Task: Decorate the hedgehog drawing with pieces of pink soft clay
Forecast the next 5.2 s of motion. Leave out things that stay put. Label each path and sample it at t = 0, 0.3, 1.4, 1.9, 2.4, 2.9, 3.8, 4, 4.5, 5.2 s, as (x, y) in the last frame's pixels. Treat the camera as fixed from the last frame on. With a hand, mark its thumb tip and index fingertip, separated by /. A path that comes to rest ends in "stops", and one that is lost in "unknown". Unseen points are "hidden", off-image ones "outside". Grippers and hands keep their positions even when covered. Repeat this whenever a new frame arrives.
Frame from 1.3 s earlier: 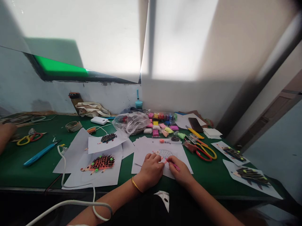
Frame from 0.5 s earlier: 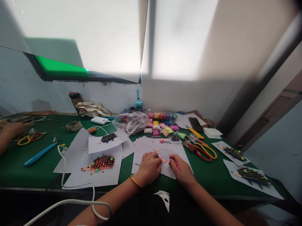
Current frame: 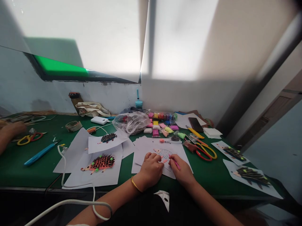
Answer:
left hand: (162, 167)/(162, 168) (162, 166)/(163, 167) (160, 161)/(160, 165) (161, 160)/(161, 163) (162, 159)/(161, 162) (163, 160)/(162, 163) (159, 164)/(161, 163) stops

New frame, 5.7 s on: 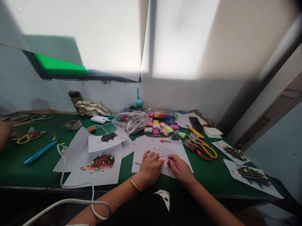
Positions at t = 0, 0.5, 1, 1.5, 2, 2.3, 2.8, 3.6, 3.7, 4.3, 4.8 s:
left hand: (161, 165)/(164, 162) (154, 159)/(157, 158) (156, 163)/(157, 166) (157, 164)/(159, 164) (157, 164)/(160, 163) (155, 162)/(159, 161) (157, 164)/(160, 164) (154, 161)/(158, 161) (155, 163)/(158, 164) (155, 163)/(159, 159) (157, 163)/(160, 162)

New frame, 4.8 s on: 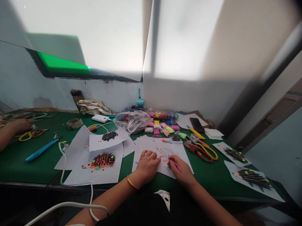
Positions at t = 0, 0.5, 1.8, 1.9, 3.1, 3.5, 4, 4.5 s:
pink clay sculpting tool: (176, 165) (176, 165) (175, 159) (175, 159) (175, 159) (175, 160) stops
left hand: (157, 163)/(161, 162) (158, 163)/(161, 162) (158, 163)/(163, 160) (159, 163)/(163, 161) (158, 163)/(165, 156) (160, 165)/(166, 159) (162, 166)/(164, 165) (159, 163)/(164, 156)
right hand: (171, 161)/(168, 160) (170, 161)/(168, 160) (170, 155)/(168, 157) (170, 155)/(168, 156) (169, 156)/(167, 157) (170, 157)/(167, 155) (169, 157)/(167, 156) (170, 160)/(168, 160)

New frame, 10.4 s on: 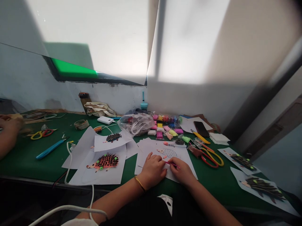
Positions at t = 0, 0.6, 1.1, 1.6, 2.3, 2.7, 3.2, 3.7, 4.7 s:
pink clay sculpting tool: (171, 163) (172, 164) (173, 163) (174, 162) (175, 162) (177, 161) (177, 162) (177, 161) (179, 171)
left hand: (166, 170)/(165, 166) (166, 170)/(165, 166) (166, 171)/(167, 163) (165, 165)/(164, 167) (165, 161)/(165, 163) (154, 143)/(154, 144) (153, 140)/(154, 142) (163, 168)/(166, 166) (163, 172)/(166, 170)
right hand: (172, 165)/(168, 164) (174, 166)/(171, 166) (174, 164)/(172, 164) (174, 161)/(172, 162) (174, 161)/(172, 161) (175, 160)/(172, 160) (175, 160)/(173, 160) (175, 159)/(171, 156) (174, 167)/(169, 165)

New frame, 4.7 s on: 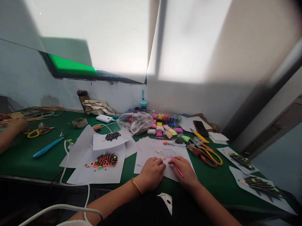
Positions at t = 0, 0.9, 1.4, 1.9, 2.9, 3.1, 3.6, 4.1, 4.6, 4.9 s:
pink clay sculpting tool: (179, 170) (178, 170) (179, 170) (178, 169) (182, 167) (182, 169) (180, 171) (186, 154) (182, 155) (182, 155)
right hand: (174, 166)/(168, 164) (173, 166)/(168, 166) (174, 166)/(169, 166) (174, 167)/(169, 167) (176, 162)/(172, 163) (175, 163)/(170, 162) (173, 165)/(169, 166) (187, 159)/(180, 153) (178, 170)/(170, 166) (177, 170)/(169, 165)

